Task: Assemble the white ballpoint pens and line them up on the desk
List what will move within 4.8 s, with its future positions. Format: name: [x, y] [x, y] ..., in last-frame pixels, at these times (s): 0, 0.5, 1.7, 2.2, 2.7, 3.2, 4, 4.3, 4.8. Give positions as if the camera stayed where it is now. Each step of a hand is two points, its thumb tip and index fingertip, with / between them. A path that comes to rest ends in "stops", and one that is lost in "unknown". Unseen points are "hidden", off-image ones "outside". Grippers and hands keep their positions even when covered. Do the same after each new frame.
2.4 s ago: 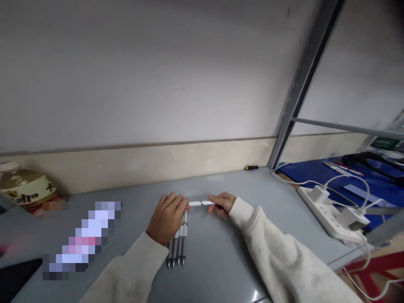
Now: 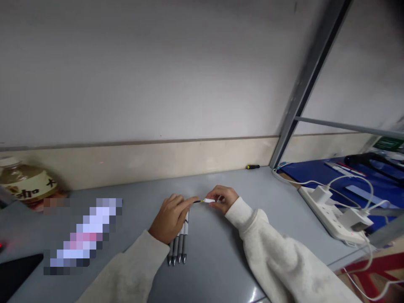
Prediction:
white ballpoint pen with grey grip: [206, 200] [215, 193] [214, 195] [218, 194] [206, 200] [201, 207] [199, 207] stops
left hand: [189, 205]/[198, 200] [185, 201]/[193, 197] [186, 201]/[194, 197] [186, 201]/[194, 198] [188, 205]/[196, 202] [196, 209]/[198, 212] [194, 208]/[197, 211] stops
right hand: [210, 206]/[206, 202] [217, 183]/[219, 180] [210, 194]/[217, 188] [215, 187]/[220, 183] [208, 202]/[208, 201] [202, 208]/[199, 207] [201, 211]/[202, 206] [202, 210]/[202, 206] [203, 206]/[204, 207]

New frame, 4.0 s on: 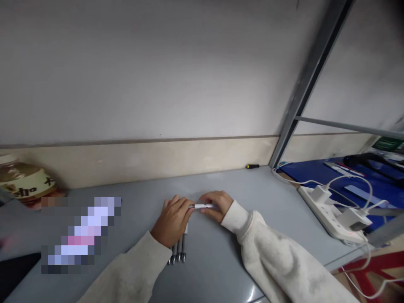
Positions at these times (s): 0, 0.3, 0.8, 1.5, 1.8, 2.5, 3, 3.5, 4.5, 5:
white ballpoint pen with grey grip: [198, 206] [198, 205] [196, 205] [195, 204] [195, 205] [194, 207] [197, 203] [220, 196] [218, 200] [220, 216]
left hand: [193, 208]/[196, 210] [193, 207]/[195, 210] [192, 207]/[195, 209] [190, 206]/[193, 208] [190, 206]/[192, 211] [187, 205]/[185, 218] [192, 205]/[191, 211] [189, 205]/[192, 203] [187, 208]/[187, 211] [185, 214]/[187, 215]
right hand: [200, 210]/[201, 205] [201, 209]/[201, 205] [202, 205]/[203, 207] [202, 205]/[203, 204] [203, 201]/[206, 207] [203, 205]/[206, 214] [206, 197]/[207, 204] [216, 179]/[216, 173] [216, 183]/[216, 174] [207, 204]/[207, 193]

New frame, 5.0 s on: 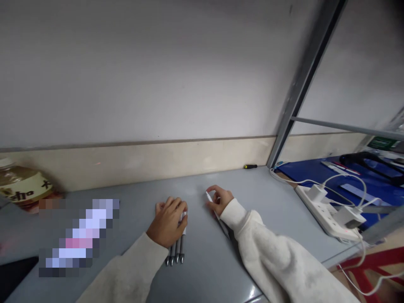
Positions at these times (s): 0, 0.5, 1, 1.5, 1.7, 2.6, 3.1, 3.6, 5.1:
white ballpoint pen with grey grip: [218, 216] [215, 214] [215, 224] [212, 228] stops
white ballpoint pen with grey grip: [184, 234] [185, 233] [187, 229] [187, 229] [188, 227] [194, 202] [194, 206] [194, 206] [192, 203]
left hand: [184, 215]/[186, 216] [188, 220]/[191, 219] [190, 223]/[194, 222] [191, 225]/[195, 225] [191, 224]/[194, 220] [186, 204]/[189, 211] [188, 208]/[187, 215] [184, 207]/[184, 220] [183, 206]/[184, 214]
right hand: [206, 204]/[206, 193] [206, 211]/[205, 200] [209, 210]/[207, 202] [207, 211]/[205, 205] [208, 202]/[206, 199] [206, 195]/[206, 195] [203, 196]/[209, 213] [204, 200]/[208, 207] [201, 203]/[204, 201]

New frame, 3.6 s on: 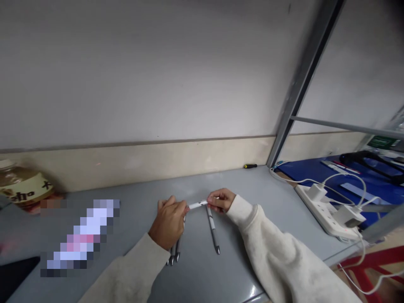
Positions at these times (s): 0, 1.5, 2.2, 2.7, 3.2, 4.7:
white ballpoint pen with grey grip: [194, 205] [192, 203] [194, 203] [196, 204] [206, 190] [196, 205]
left hand: [185, 207]/[184, 219] [183, 206]/[184, 214] [187, 206]/[188, 212] [188, 207]/[192, 209] [183, 203]/[191, 199] [189, 208]/[190, 213]
right hand: [204, 200]/[208, 206] [201, 202]/[204, 200] [203, 203]/[201, 203] [209, 206]/[204, 205] [213, 194]/[212, 191] [200, 207]/[200, 203]

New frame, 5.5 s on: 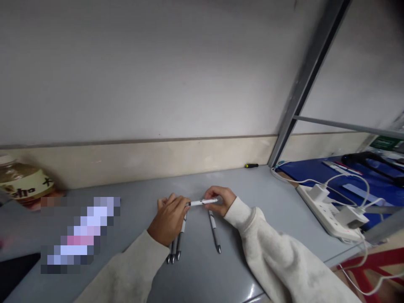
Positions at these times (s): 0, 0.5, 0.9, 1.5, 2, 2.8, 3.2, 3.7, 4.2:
white ballpoint pen with grey grip: [196, 203] [195, 203] [196, 204] [195, 204] [193, 206] [222, 194] [221, 196] [221, 196] [224, 218]
left hand: [188, 206]/[191, 210] [188, 206]/[192, 209] [188, 207]/[191, 210] [189, 206]/[191, 210] [187, 205]/[187, 215] [194, 212]/[195, 205] [191, 209]/[192, 207] [189, 209]/[191, 208] [188, 208]/[190, 211]
right hand: [203, 206]/[204, 202] [204, 203]/[205, 201] [204, 206]/[203, 199] [205, 205]/[207, 205] [204, 205]/[207, 215] [218, 180]/[218, 171] [218, 180]/[219, 171] [217, 181]/[218, 172] [210, 198]/[212, 199]

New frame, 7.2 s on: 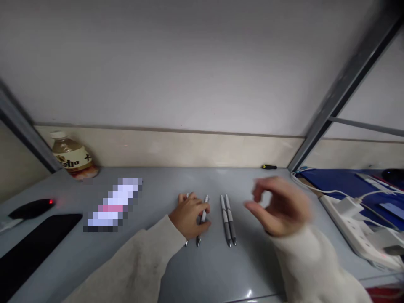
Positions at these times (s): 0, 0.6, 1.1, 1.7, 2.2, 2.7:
white ballpoint pen with grey grip: [203, 220] [209, 195] [208, 199] [207, 197] stops
left hand: [207, 223]/[207, 218] [203, 196]/[205, 198] [203, 198]/[201, 203] [198, 196]/[197, 207] [200, 195]/[198, 203] [201, 197]/[199, 201]

